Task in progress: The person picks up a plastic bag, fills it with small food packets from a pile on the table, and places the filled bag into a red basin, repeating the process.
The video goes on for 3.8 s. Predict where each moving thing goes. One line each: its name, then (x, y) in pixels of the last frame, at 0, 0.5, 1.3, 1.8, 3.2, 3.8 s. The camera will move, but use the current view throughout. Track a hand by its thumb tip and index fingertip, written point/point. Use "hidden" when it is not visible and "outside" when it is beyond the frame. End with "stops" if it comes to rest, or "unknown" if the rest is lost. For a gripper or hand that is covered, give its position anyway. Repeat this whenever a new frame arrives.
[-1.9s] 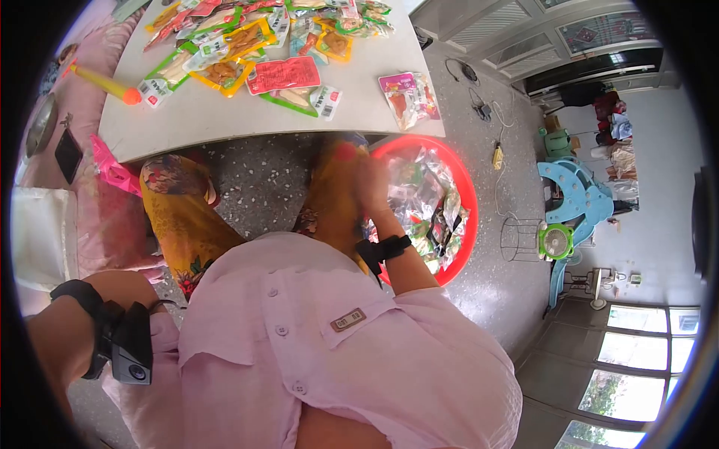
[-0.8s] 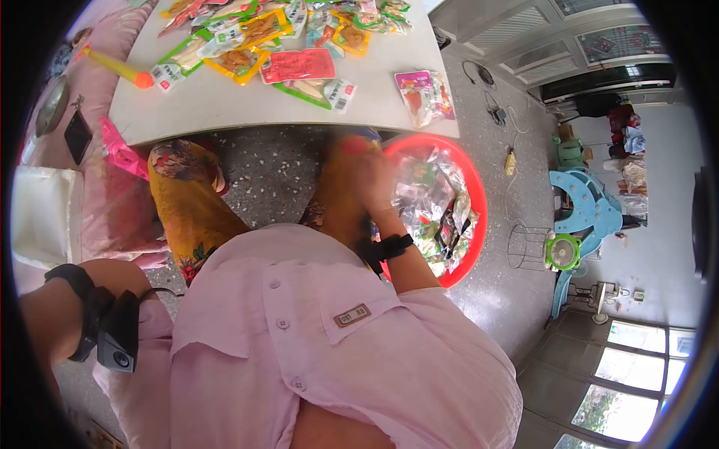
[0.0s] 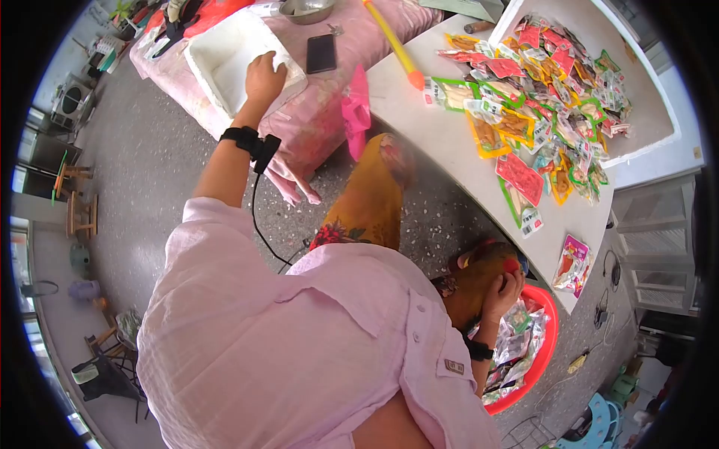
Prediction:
clear zip bag: hidden (257, 81) (349, 88) (432, 168) (448, 159) (427, 140)
left hand: (281, 65)/(274, 53) (257, 91)/(253, 89) (350, 103)/(349, 109) (451, 202)/(446, 204) (443, 149)/(455, 143) (461, 161)/(463, 156)
right hand: (503, 278)/(508, 275) (502, 277)/(507, 274) (507, 260)/(512, 254) (457, 202)/(449, 196) (462, 154)/(456, 152) (502, 174)/(520, 165)

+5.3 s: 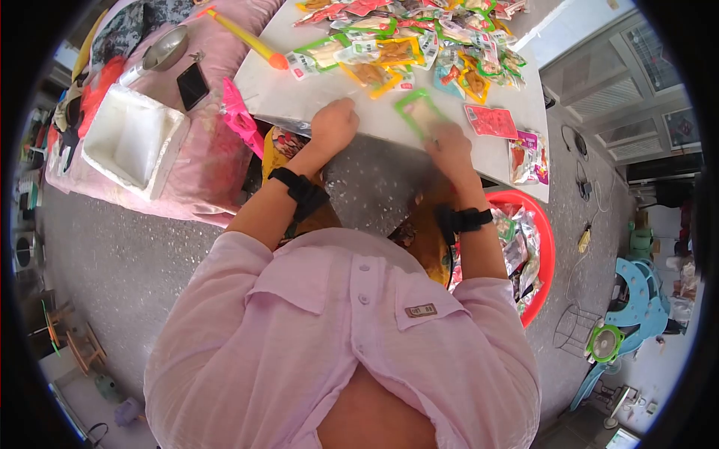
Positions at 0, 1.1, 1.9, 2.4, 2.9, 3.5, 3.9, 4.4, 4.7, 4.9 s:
clear zip bag: (306, 110) (315, 118) (307, 117) (315, 118) (325, 110) (311, 101) (313, 100) (323, 102) (328, 104) (332, 106)
green snack packet: (424, 117) (387, 123) (404, 130) (390, 132) (338, 109) (315, 100) (315, 98) (324, 102) (329, 104) (335, 106)
green snack packet: (401, 76) (401, 76) (401, 76) (401, 76) (401, 76) (401, 76) (398, 74) (441, 114) (441, 131) (431, 134)
left hand: (351, 113)/(349, 107) (355, 120)/(356, 115) (355, 120)/(357, 114) (363, 121)/(359, 120) (362, 119)/(357, 119) (349, 115)/(346, 116) (350, 117)/(347, 116) (359, 121)/(356, 119) (368, 125)/(365, 123) (373, 126)/(370, 125)
right hand: (426, 145)/(433, 126) (391, 151)/(398, 131) (429, 146)/(430, 137) (415, 137)/(414, 127) (369, 119)/(367, 121) (412, 89)/(420, 79) (396, 86)/(409, 75) (473, 116)/(477, 113) (468, 135)/(472, 131) (452, 138)/(456, 130)

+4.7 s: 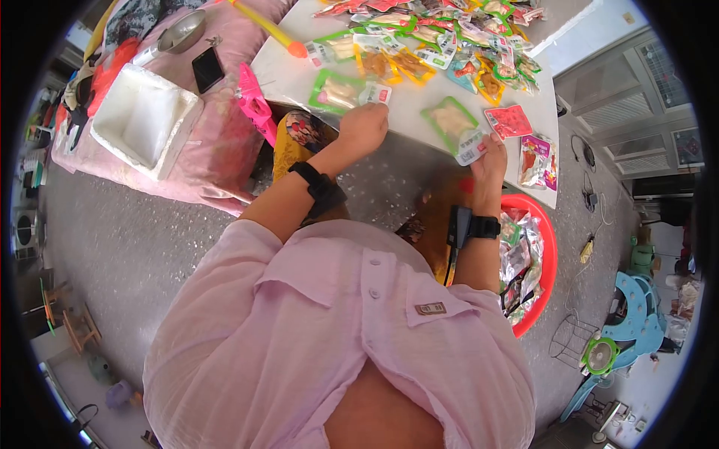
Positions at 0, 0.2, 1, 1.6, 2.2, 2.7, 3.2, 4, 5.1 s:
clear zip bag: (346, 94) (350, 96) (353, 99) (355, 106) (352, 106) (348, 102) (397, 105) stops
green snack packet: (348, 93) (353, 95) (351, 96) (350, 102) (347, 105) (343, 100) (390, 105) stops
green snack packet: (456, 129) (446, 131) (426, 134) (363, 110) (352, 106) (345, 102) (393, 106) (399, 103) (402, 102)
green snack packet: (334, 48) (334, 48) (334, 48) (334, 48) (334, 48) (334, 48) (334, 48) (338, 41) (495, 145)
left hand: (384, 118)/(381, 115) (389, 119)/(386, 117) (392, 107)/(389, 103) (404, 123)/(403, 118) (398, 118)/(397, 116) (406, 116)/(403, 116) (404, 80)/(404, 72) (333, 26)/(328, 26) (446, 136)/(440, 118)
right hand: (481, 135)/(486, 131) (465, 137)/(470, 129) (448, 137)/(446, 121) (406, 135)/(407, 125) (389, 117)/(391, 117) (393, 119)/(391, 114) (435, 112)/(446, 98) (444, 121)/(446, 108) (512, 160)/(514, 155)

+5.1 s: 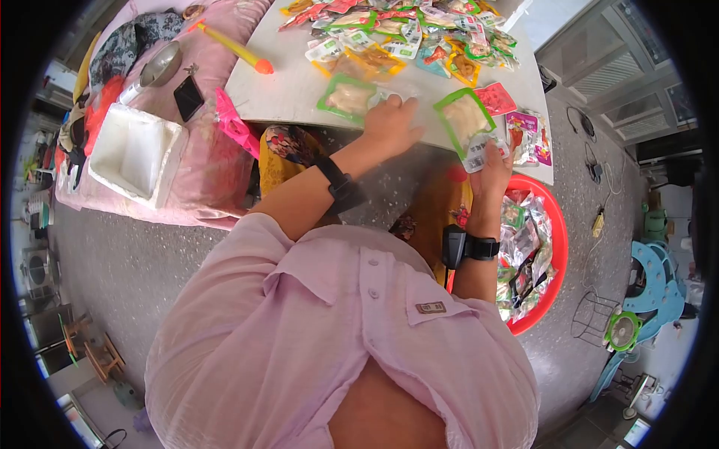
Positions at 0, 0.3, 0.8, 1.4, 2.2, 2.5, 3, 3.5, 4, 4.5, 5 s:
clear zip bag: (359, 101) (362, 102) (360, 104) (360, 104) (360, 104) (367, 94) (407, 172) (474, 216) (522, 238) (533, 213) (504, 205)
green snack packet: (355, 100) (355, 100) (354, 102) (352, 105) (357, 103) (359, 106) (388, 172) (453, 218) (520, 243) hidden hidden
green snack packet: (358, 101) (359, 102) (358, 103) (356, 105) (360, 103) (363, 105) (392, 171) (456, 218) (521, 244) hidden hidden
green snack packet: (470, 127) (447, 138) (401, 113) (369, 97) (364, 97) (365, 102) (402, 173) (466, 221) (524, 241) hidden hidden
left hand: (417, 127)/(409, 109) (407, 119)/(401, 116) (409, 131)/(405, 130) (409, 142)/(402, 136) (380, 146)/(389, 136) (354, 55)/(365, 59) (358, 124)/(377, 124) (389, 161)/(400, 163) (345, 160)/(347, 163) (335, 160)/(336, 162) (330, 155)/(333, 157)
right hand: (492, 140)/(493, 134) (474, 141)/(473, 134) (428, 119)/(423, 110) (408, 111)/(402, 102) (445, 125)/(448, 121) (436, 101)/(462, 74) (436, 167)/(436, 155) (485, 213)/(485, 205) (540, 235)/(540, 238) (523, 217)/(523, 216) (479, 205)/(478, 203)

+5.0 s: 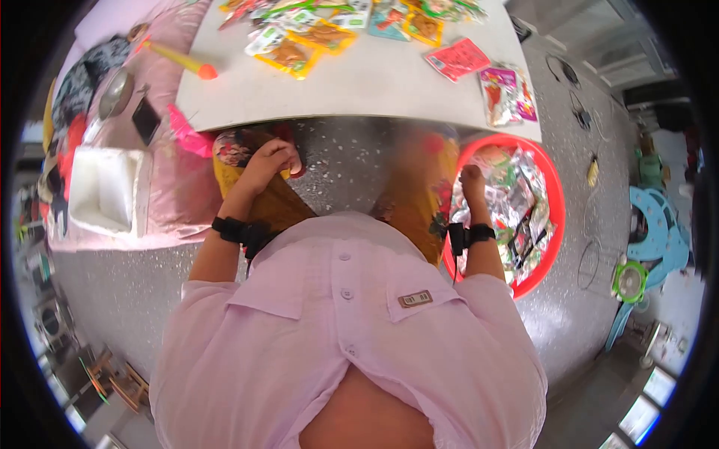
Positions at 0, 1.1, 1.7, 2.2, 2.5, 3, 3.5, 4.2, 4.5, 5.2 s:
clear zip bag: hidden (115, 191) (106, 180) (215, 149) (247, 122) (260, 126) (252, 119) (244, 88) (243, 80) (262, 91)
yellow snack packet: (322, 34) (322, 34) (322, 34) (322, 34) (322, 34) (322, 34) (322, 34) (315, 32) (316, 36) (376, 64)
left hand: (290, 150)/(294, 151) (122, 195)/(121, 201) (102, 179)/(101, 188) (248, 105)/(237, 117) (302, 93)/(293, 101) (303, 104)/(305, 105) (302, 124)/(292, 113) (269, 102)/(266, 101) (275, 101)/(271, 101) (309, 94)/(306, 91)
right hand: (464, 171)/(463, 169) (433, 148)/(438, 139) (432, 150)/(437, 140) (372, 130)/(373, 122) (294, 118)/(296, 108) (304, 114)/(300, 113) (302, 104)/(298, 102) (305, 45)/(314, 29) (311, 52)/(323, 40) (374, 84)/(374, 73)

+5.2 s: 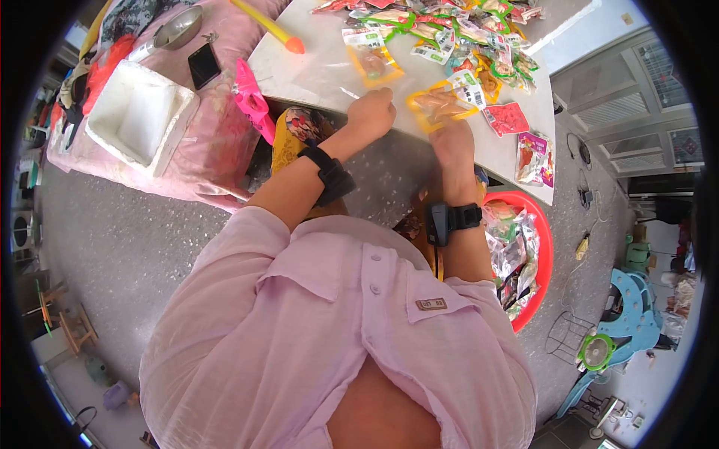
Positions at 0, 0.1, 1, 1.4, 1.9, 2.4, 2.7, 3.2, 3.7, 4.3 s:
yellow snack packet: (445, 101) (437, 103) (432, 103) (411, 109) (364, 87) (340, 85) (341, 85) (353, 84) (355, 83) (349, 86)
yellow snack packet: (372, 56) (372, 56) (372, 56) (372, 56) (372, 56) (372, 56) (376, 52) (418, 92) (418, 109) (419, 104)
left hand: (389, 104)/(386, 101) (392, 105)/(389, 102) (395, 111)/(391, 108) (399, 108)/(396, 104) (387, 107)/(384, 105) (371, 109)/(370, 106) (371, 109)/(368, 108) (390, 104)/(392, 87) (389, 105)/(393, 97) (385, 99)/(387, 90)
right hand: (444, 117)/(446, 108) (435, 119)/(439, 111) (454, 107)/(451, 105) (421, 117)/(419, 113) (391, 107)/(387, 111) (400, 68)/(408, 62) (388, 64)/(395, 57) (426, 104)/(429, 95) (416, 123)/(421, 105) (439, 124)/(440, 118)

